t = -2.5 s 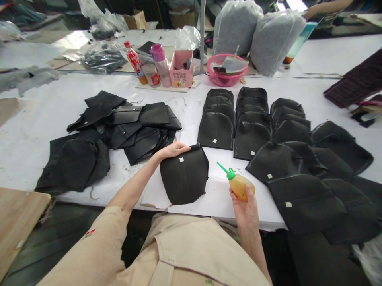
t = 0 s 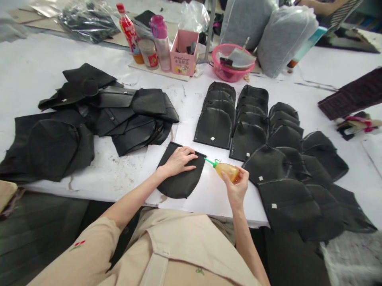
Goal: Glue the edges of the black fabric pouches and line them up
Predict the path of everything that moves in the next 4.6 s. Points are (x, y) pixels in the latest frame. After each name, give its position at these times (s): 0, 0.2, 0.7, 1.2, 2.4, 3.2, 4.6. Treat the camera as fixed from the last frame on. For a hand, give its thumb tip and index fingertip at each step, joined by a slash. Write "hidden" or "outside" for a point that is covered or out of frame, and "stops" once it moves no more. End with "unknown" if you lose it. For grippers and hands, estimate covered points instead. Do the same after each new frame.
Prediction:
amber glue bottle with green nozzle: (228, 172) (228, 170) (226, 173) (226, 178) (224, 192) (222, 199) (215, 212)
left hand: (194, 166)/(196, 159) (195, 166)/(197, 158) (195, 166)/(197, 158) (194, 166)/(197, 158) (191, 181)/(194, 166) (190, 180)/(194, 167) (189, 186)/(195, 167)
right hand: (223, 172)/(235, 168) (222, 171)/(235, 166) (220, 174)/(233, 168) (220, 179)/(233, 173) (218, 193)/(231, 185) (217, 202)/(230, 193) (210, 217)/(222, 203)

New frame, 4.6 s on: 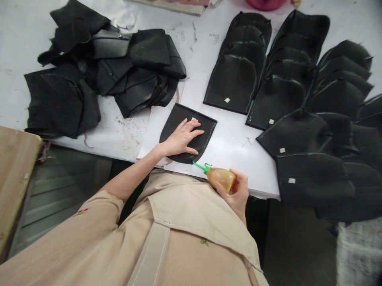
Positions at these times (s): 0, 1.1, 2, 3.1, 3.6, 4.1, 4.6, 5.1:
black fabric pouch with white sticker: (187, 134) (187, 134) (196, 137) stops
amber glue bottle with green nozzle: (221, 179) (226, 177) (267, 188) (246, 185) (244, 188) (244, 188) (238, 191) (230, 193)
left hand: (196, 153)/(204, 134) (197, 153)/(204, 134) (207, 157)/(212, 139) (216, 153)/(215, 141) stops
right hand: (215, 183)/(230, 171) (222, 180)/(235, 172) (275, 191)/(269, 183) (237, 186)/(257, 185) (232, 188)/(255, 189) (232, 187)/(256, 187) (229, 190)/(251, 187) (221, 194)/(242, 189)

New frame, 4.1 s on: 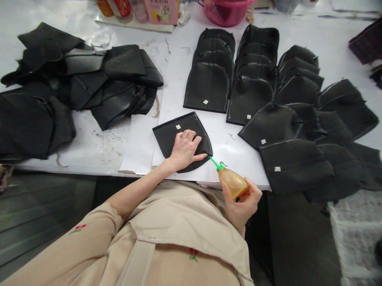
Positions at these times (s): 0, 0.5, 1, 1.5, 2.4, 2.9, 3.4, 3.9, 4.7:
black fabric pouch with white sticker: (183, 141) (183, 141) (184, 141) (183, 142) (184, 141) (184, 141) (185, 139) (189, 143) (193, 146)
amber glue bottle with green nozzle: (233, 184) (228, 187) (221, 190) (219, 191) (207, 192) (209, 188) (234, 190) (248, 193) (236, 197)
left hand: (204, 154)/(200, 141) (204, 154)/(200, 141) (205, 153)/(200, 140) (189, 167)/(194, 149) (190, 164)/(194, 149) (190, 163)/(194, 149) (198, 156)/(197, 144) (201, 164)/(202, 147) (208, 159)/(202, 147)
right hand: (222, 184)/(244, 180) (219, 188)/(240, 181) (211, 194)/(231, 184) (210, 194)/(230, 184) (197, 198)/(216, 183) (200, 193)/(217, 180) (237, 190)/(236, 184) (252, 194)/(253, 190) (223, 197)/(247, 194)

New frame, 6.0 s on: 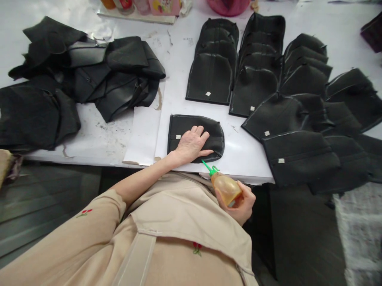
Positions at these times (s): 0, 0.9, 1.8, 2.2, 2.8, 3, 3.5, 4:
black fabric pouch with white sticker: (196, 138) (194, 138) (195, 138) (193, 141) (203, 151) (209, 139) (231, 69) (216, 72)
amber glue bottle with green nozzle: (226, 189) (211, 182) (195, 173) (231, 168) (281, 181) (287, 184) (283, 186) (279, 181)
left hand: (210, 150)/(204, 138) (181, 135)/(182, 135) (171, 139)/(167, 142) (169, 137)/(165, 142) (186, 144)/(190, 136) (195, 137)/(200, 126) (217, 81)/(220, 56) (209, 87)/(208, 70)
right hand: (215, 189)/(237, 183) (200, 189)/(220, 175) (189, 179)/(201, 163) (239, 167)/(231, 160) (298, 184)/(280, 174) (306, 188)/(286, 176) (302, 187)/(283, 178) (296, 181)/(278, 175)

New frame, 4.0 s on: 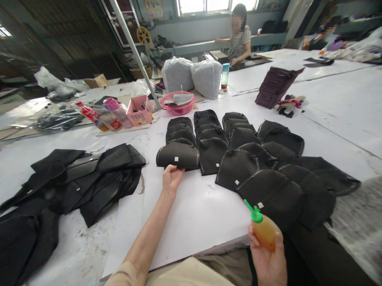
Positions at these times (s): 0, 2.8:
black fabric pouch with white sticker: (178, 156) (175, 167)
amber glue bottle with green nozzle: (265, 232) (198, 197)
left hand: (176, 166)/(173, 155) (140, 196)/(140, 186)
right hand: (275, 229)/(264, 223) (198, 193)/(202, 190)

